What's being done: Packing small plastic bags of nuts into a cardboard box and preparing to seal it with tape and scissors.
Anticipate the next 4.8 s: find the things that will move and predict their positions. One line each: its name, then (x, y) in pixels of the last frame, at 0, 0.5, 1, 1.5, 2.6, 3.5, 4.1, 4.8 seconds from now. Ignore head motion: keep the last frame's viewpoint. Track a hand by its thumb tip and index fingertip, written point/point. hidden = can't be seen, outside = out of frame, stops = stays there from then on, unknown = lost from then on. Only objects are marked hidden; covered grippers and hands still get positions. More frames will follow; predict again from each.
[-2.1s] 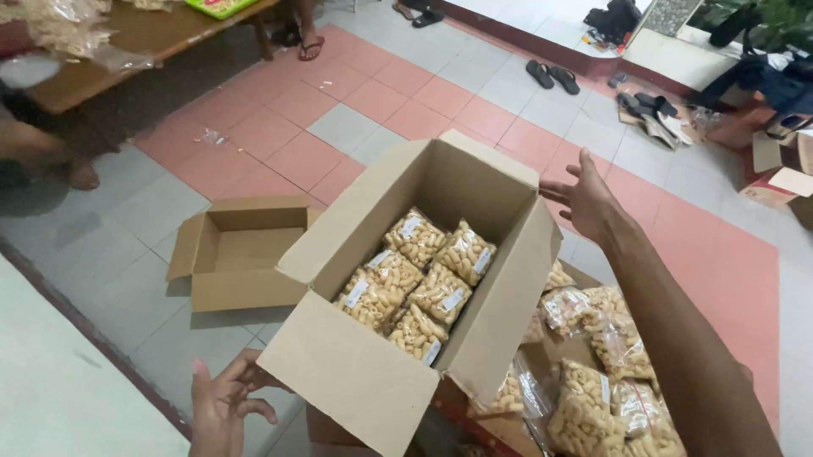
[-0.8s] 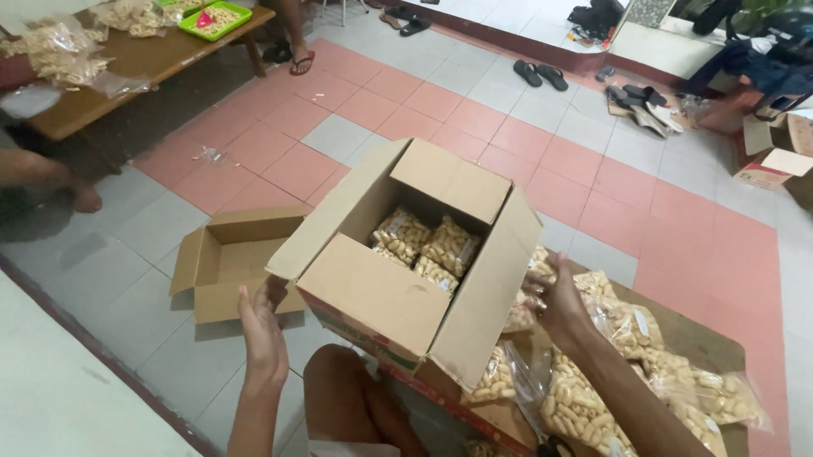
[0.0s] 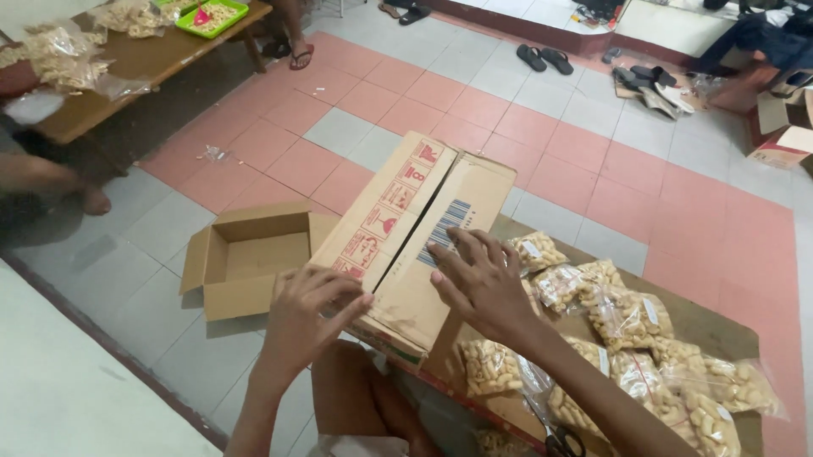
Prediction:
printed cardboard box with barcode: (413, 248) (426, 245) (431, 260) (448, 265) (444, 271) stops
roll of clear packing tape: hidden hidden hidden hidden outside (558, 441) outside outside
left hand: (371, 304)/(360, 292) (409, 300)/(367, 235) (434, 330)/(374, 270) (459, 345)/(418, 280) outside (528, 400)/(554, 386) (543, 447)/(571, 418) (536, 414)/(546, 398)
right hand: (436, 276)/(430, 247) (456, 272)/(496, 214) (471, 286)/(495, 221) (545, 287)/(538, 243) outside outside/(604, 422) outside outside/(613, 430)

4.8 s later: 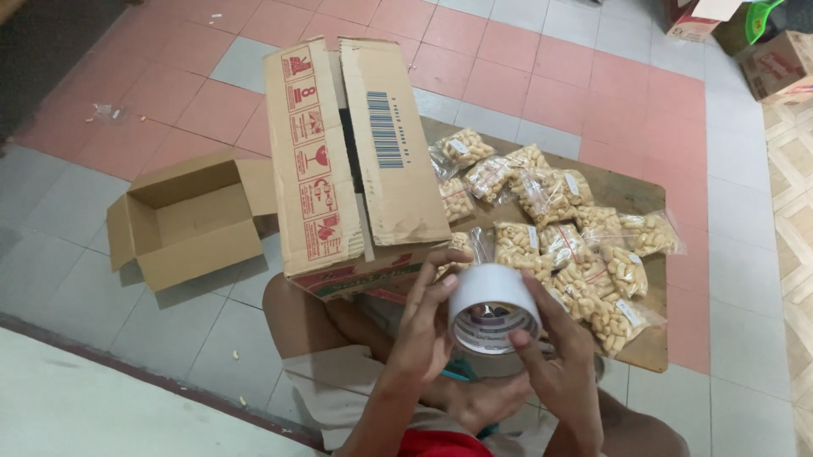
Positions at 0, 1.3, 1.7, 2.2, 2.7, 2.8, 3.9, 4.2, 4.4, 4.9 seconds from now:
roll of clear packing tape: (494, 311) (490, 304) (487, 325) (489, 338) (485, 339) (490, 342) (497, 366) (497, 364) (491, 342) (497, 345)
left hand: (454, 276)/(464, 262) (461, 330)/(483, 254) (484, 392)/(476, 276) (491, 402)/(479, 289) (476, 412)/(462, 284) (474, 414)/(465, 288) (485, 430)/(481, 310) (494, 435)/(485, 307) (500, 411)/(462, 292) (514, 417)/(476, 300)
right hand: (515, 331)/(529, 279) (492, 357)/(539, 317) (490, 378)/(528, 349) (492, 394)/(526, 351) (483, 402)/(519, 374) (514, 398)/(538, 359) (519, 413)/(546, 355) (503, 420)/(543, 339) (509, 393)/(536, 358) (537, 390)/(554, 353)

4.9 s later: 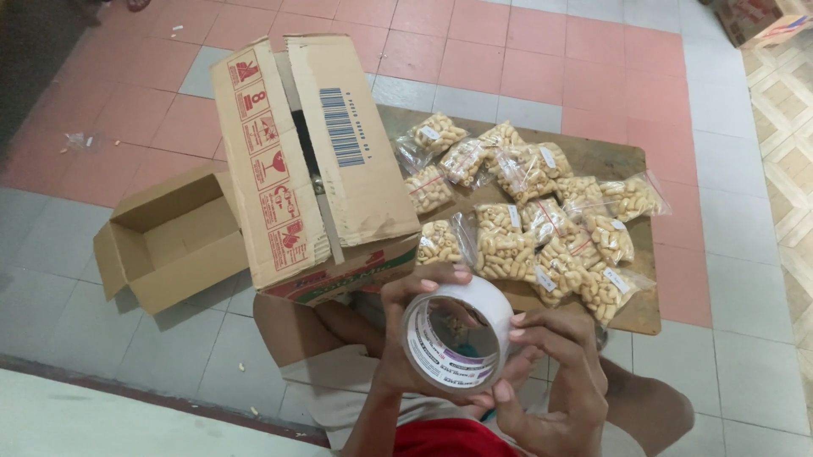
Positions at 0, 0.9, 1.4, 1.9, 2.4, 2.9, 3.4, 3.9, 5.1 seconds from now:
roll of clear packing tape: (457, 334) (463, 335) (458, 344) (490, 343) (522, 356) (546, 380) (527, 404) (577, 375) (495, 362)
left hand: (477, 404)/(430, 291) (480, 413)/(428, 288) (486, 421)/(427, 303) (498, 376)/(473, 306) (503, 394)/(488, 331) (519, 427)/(505, 354) (517, 437)/(530, 351) (528, 430)/(523, 372) (428, 370)/(473, 335)
right hand: (502, 374)/(518, 334) (500, 389)/(536, 357) (505, 395)/(520, 333) (515, 354)/(528, 312) (545, 381)/(581, 353) (574, 390)/(583, 361) (559, 403)/(552, 372) (642, 379)/(647, 341) (540, 365)/(527, 324)

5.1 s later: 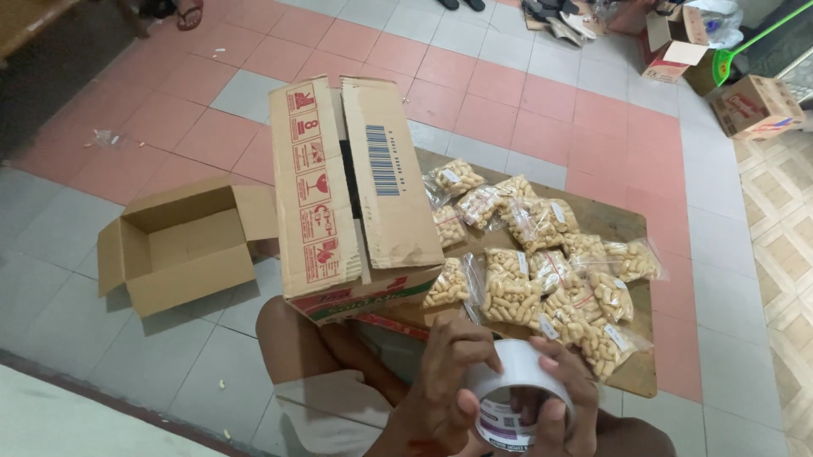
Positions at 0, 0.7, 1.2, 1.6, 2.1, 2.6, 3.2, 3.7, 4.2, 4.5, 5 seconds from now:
roll of clear packing tape: (516, 395) (514, 408) (510, 399) (573, 358) (511, 386) (592, 377) (601, 369) (532, 378) (576, 382) (581, 383) (612, 386)
left hand: (462, 390)/(497, 366) (494, 447)/(505, 374) (482, 390)/(489, 371) (537, 447)/(521, 353) (512, 392)/(505, 367) (539, 452)/(538, 389) (560, 446)/(547, 383) (526, 400)/(514, 364) (544, 430)/(525, 387) (553, 430)/(545, 378) (571, 437)/(553, 394)
right hand: (556, 403)/(543, 364) (554, 422)/(540, 377) (544, 399)/(526, 365) (624, 377)/(616, 342) (533, 385)/(526, 344) (682, 403)/(626, 340) (662, 390)/(599, 331) (638, 394)/(589, 323) (675, 405)/(607, 352) (676, 398)/(612, 357) (616, 421)/(710, 416)

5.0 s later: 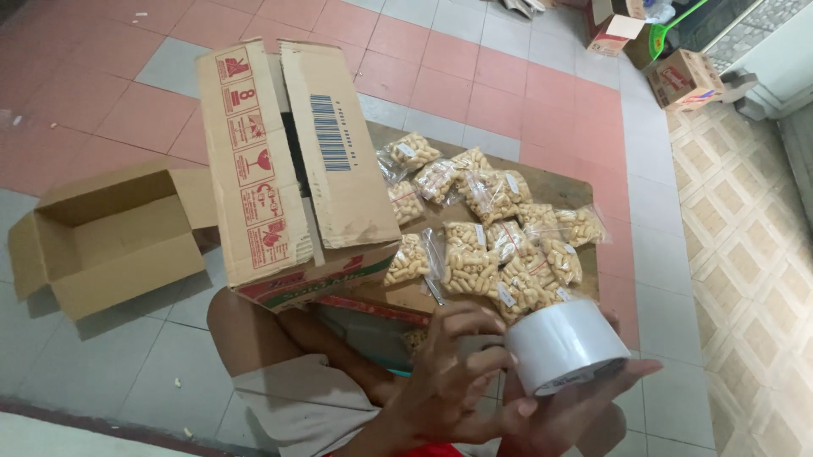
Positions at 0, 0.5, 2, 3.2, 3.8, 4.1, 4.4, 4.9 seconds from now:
roll of clear packing tape: (567, 347) (478, 345) (485, 358) (506, 381) (488, 393) (490, 395) (487, 397) (494, 403)
left hand: (530, 399)/(512, 360) (481, 373)/(469, 334) (489, 387)/(487, 351) (516, 425)/(487, 392) (515, 451)/(489, 398) (519, 456)/(485, 398) outside/(484, 373) (507, 442)/(490, 383)
right hand: (570, 378)/(652, 365) (511, 362)/(487, 310) (488, 347)/(483, 289) (599, 365)/(544, 336) (572, 373)/(522, 341) (576, 377)/(527, 340) (580, 379)/(526, 342) (592, 385)/(528, 343)

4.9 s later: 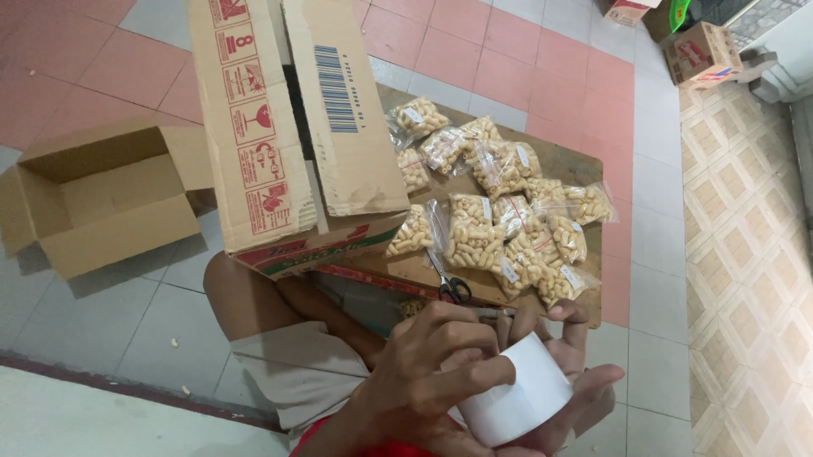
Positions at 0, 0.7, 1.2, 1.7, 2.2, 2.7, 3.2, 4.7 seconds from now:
roll of clear packing tape: (513, 390) (487, 367) (468, 370) (474, 373) (473, 369) (462, 380) (464, 391) (461, 381)
left hand: (529, 432)/(511, 369) (496, 418)/(489, 325) (458, 356)/(475, 339) (439, 322)/(465, 333) (437, 329)/(462, 334) (433, 357)/(466, 346) (441, 378)/(473, 352) (433, 385)/(466, 344)
right hand: (619, 375)/(549, 328) (541, 376)/(529, 340) (486, 359)/(499, 386) (498, 367)/(470, 382) (493, 354)/(488, 386) (503, 378)/(510, 401) (500, 374)/(464, 406) (507, 398)/(485, 410)

